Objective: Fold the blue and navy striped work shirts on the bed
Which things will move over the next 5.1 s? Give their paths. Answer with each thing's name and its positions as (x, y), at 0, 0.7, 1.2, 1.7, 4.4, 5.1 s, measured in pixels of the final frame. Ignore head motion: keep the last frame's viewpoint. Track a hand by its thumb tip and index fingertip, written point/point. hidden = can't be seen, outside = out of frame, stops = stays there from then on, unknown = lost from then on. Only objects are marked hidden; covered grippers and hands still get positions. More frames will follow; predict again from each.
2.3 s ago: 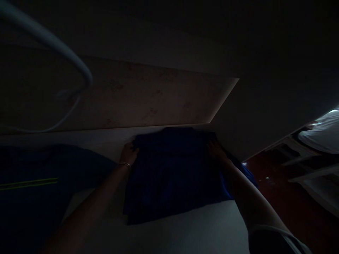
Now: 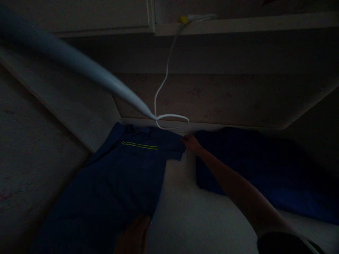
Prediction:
blue work shirt with thin yellow stripes: (114, 190) (182, 198) (183, 197) (183, 195) (175, 189) (181, 185)
left hand: (144, 224)/(151, 219) outside/(216, 247) outside (166, 160)/(162, 152) unknown
right hand: (181, 139)/(181, 142) (230, 154)/(227, 152) unknown

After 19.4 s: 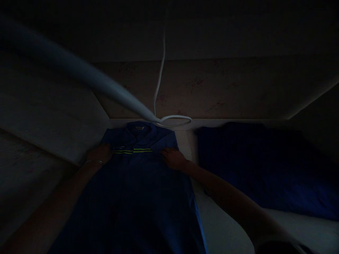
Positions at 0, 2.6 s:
blue work shirt with thin yellow stripes: (135, 194) (128, 232)
left hand: (109, 151)/(110, 151) (119, 188)/(116, 186)
right hand: (163, 158)/(160, 154) outside/(178, 250)

